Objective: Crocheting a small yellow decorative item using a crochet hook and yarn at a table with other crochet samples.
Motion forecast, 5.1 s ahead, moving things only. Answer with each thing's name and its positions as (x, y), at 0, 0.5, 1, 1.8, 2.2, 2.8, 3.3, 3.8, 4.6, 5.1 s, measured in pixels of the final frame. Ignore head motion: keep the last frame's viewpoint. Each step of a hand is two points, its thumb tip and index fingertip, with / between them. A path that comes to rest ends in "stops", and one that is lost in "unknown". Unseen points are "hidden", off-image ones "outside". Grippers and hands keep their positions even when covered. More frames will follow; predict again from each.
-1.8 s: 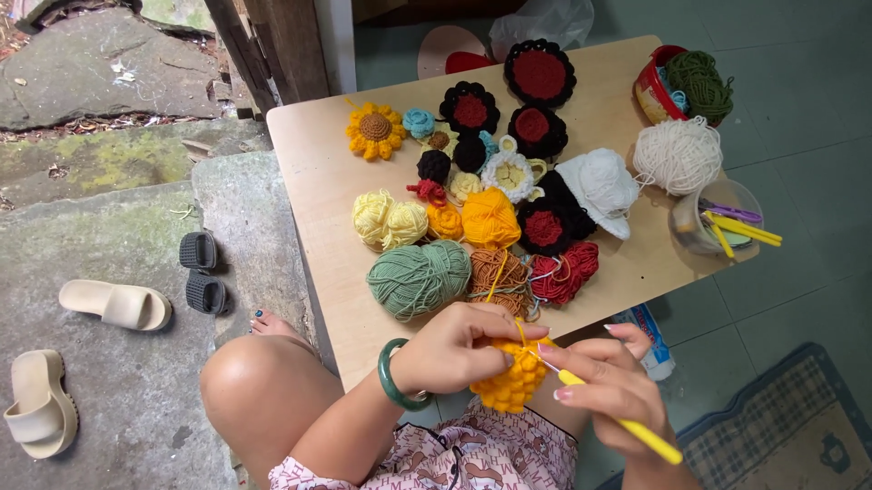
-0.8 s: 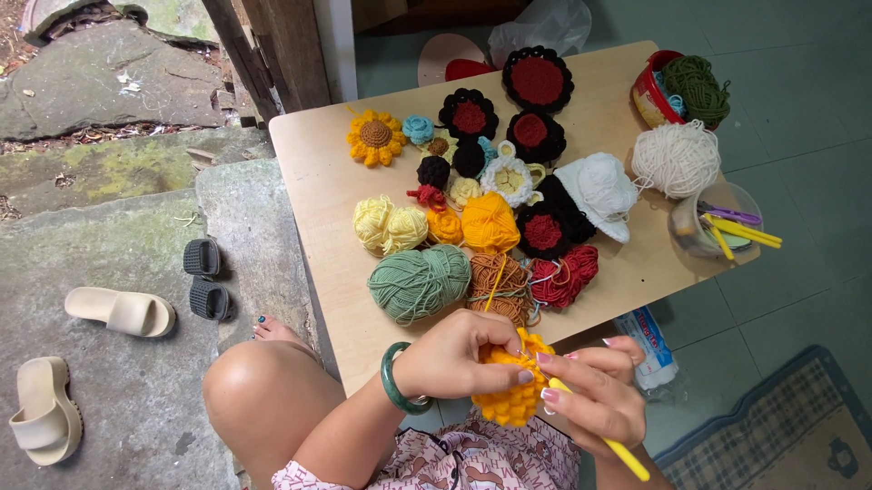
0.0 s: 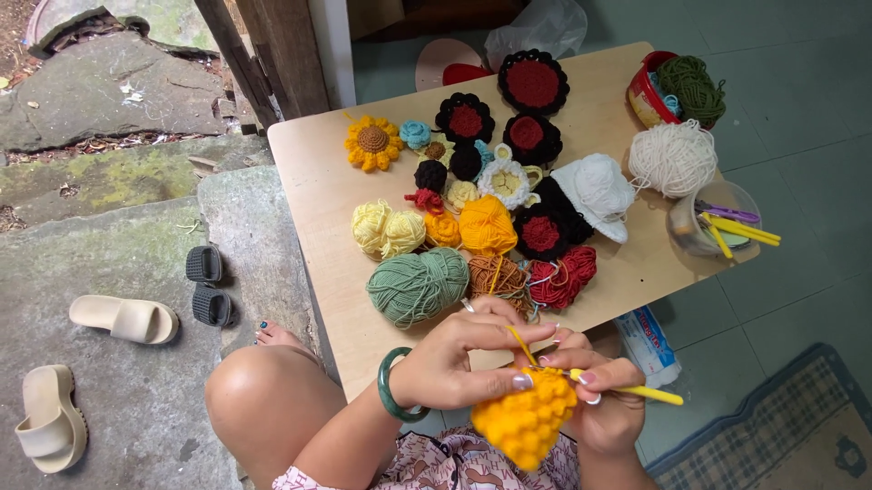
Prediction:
yellow crochet hook: (613, 385) (585, 409) (602, 416) (617, 382) (570, 431) (625, 410) (605, 388) (623, 402) (590, 403) (599, 427)
yellow bobbled crochet piece: (525, 412) (527, 374) (510, 389) (508, 388) (530, 382) (503, 388) (520, 364) (532, 383) (519, 345) (503, 384)
left hand: (527, 382)/(551, 328) (540, 362)/(557, 320) (529, 376)/(548, 330) (521, 368)/(549, 334) (540, 380)/(559, 331) (511, 371)/(546, 341) (523, 361)/(551, 331) (538, 378)/(557, 332) (530, 347)/(548, 312) (500, 359)/(546, 332)
right hand: (583, 393)/(586, 387) (557, 376)/(549, 370) (568, 406)/(561, 403) (587, 389)/(590, 387) (547, 390)/(546, 405) (597, 400)/(585, 412) (569, 380)/(563, 376) (604, 400)/(595, 405) (560, 370)/(543, 375) (557, 404)/(554, 406)

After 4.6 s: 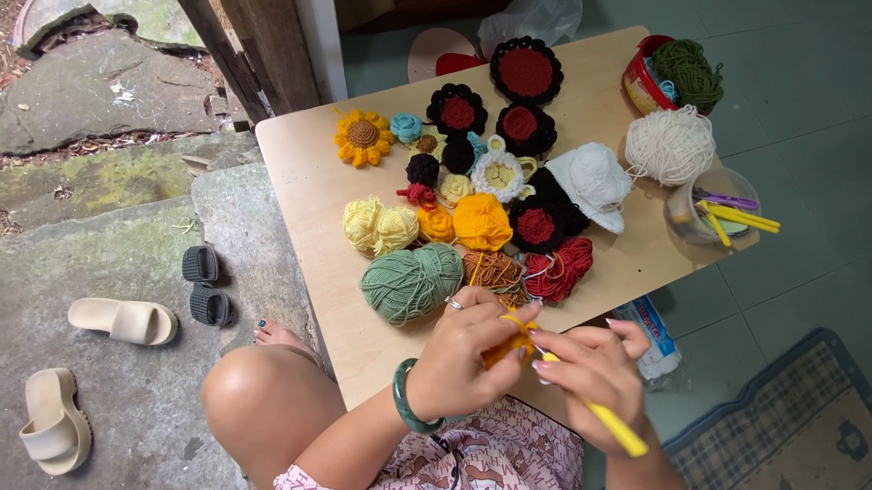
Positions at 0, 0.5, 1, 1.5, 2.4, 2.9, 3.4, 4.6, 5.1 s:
yellow crochet hook: (586, 397) (596, 422) (607, 410) (600, 401) (608, 401) (618, 398) (622, 386) (618, 380) (590, 413)
yellow bobbled crochet piece: (514, 340) (499, 380) (519, 383) (521, 385) (521, 389) (521, 385) (512, 358) (507, 377) (510, 396)
left hand: (525, 342)/(543, 306) (495, 354)/(541, 326) (504, 368)/(537, 346) (509, 368)/(548, 315) (511, 372)/(550, 305) (509, 364)/(549, 317) (505, 360)/(552, 327) (516, 364)/(527, 353) (532, 379)/(519, 377)
right hand: (556, 365)/(538, 370) (553, 399)/(550, 401) (573, 385)/(566, 395) (570, 384)/(563, 387) (568, 388)/(566, 392) (596, 404)/(585, 401) (576, 374)/(564, 386) (587, 376)/(577, 387) (543, 394)/(547, 396)

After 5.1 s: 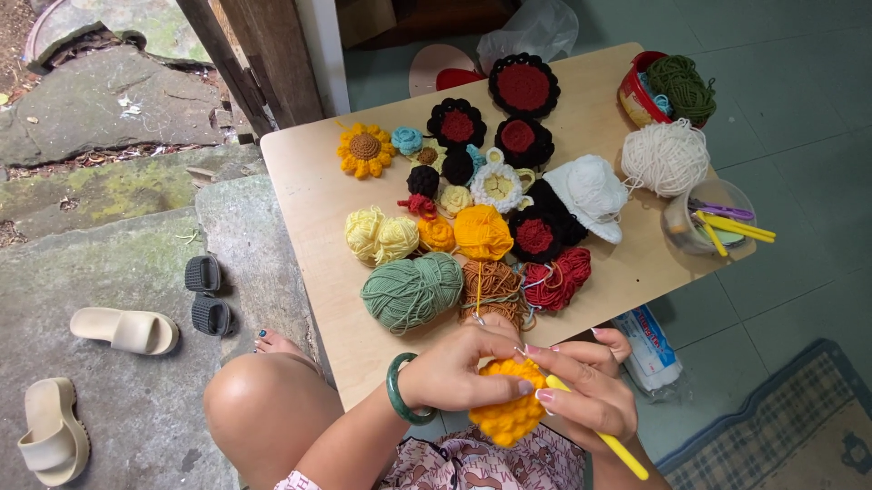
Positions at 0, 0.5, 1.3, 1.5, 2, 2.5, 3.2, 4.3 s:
yellow crochet hook: (589, 419) (570, 428) (628, 399) (617, 392) (586, 427) (625, 411) (598, 427) (558, 420)
yellow bobbled crochet piece: (510, 403) (534, 371) (510, 389) (524, 385) (515, 396) (503, 393) (535, 388) (524, 367)
left hand: (530, 385)/(518, 385) (541, 376)/(550, 326) (516, 373)/(538, 346) (527, 376)/(545, 329) (523, 380)/(546, 332) (514, 376)/(541, 345) (529, 381)/(553, 325) (524, 379)/(541, 321)
right hand: (542, 401)/(546, 403) (542, 378)/(543, 396) (605, 397)/(594, 409) (582, 397)/(579, 398) (556, 413)/(551, 415) (602, 404)/(589, 416) (575, 407)/(570, 415) (535, 385)/(531, 396)

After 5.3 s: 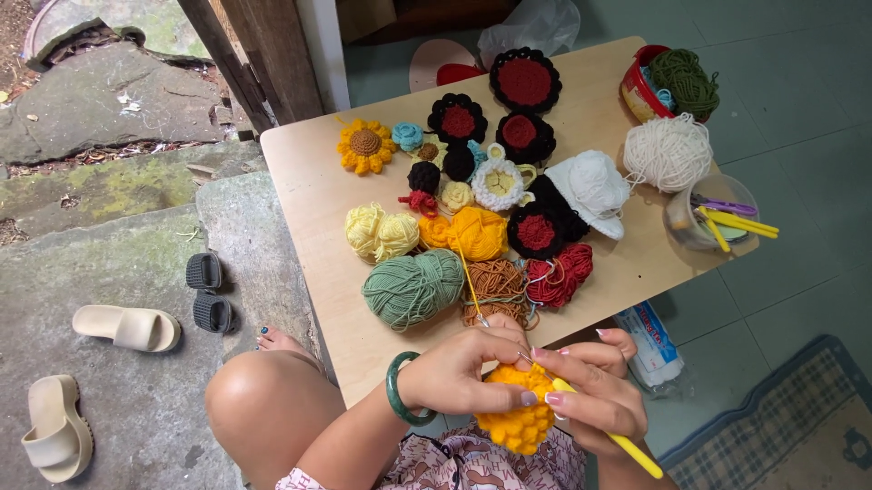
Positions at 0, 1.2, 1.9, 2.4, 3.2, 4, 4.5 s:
yellow crochet hook: (598, 422) (624, 410) (572, 435) (617, 414) (611, 399) (598, 411) (569, 431)
yellow bobbled crochet piece: (516, 408) (506, 395) (525, 389) (504, 389) (522, 394) (511, 350) (527, 380)
left hand: (531, 400)/(519, 388) (496, 371)/(546, 343) (532, 383)/(552, 335) (515, 373)/(541, 337) (522, 379)/(556, 329) (525, 358)/(547, 322) (523, 378)/(550, 335)
right hand: (560, 408)/(554, 403) (593, 404)/(587, 413) (537, 405)/(539, 414) (601, 405)/(579, 414) (587, 396)/(580, 402) (563, 381)/(547, 394) (544, 391)/(535, 406)

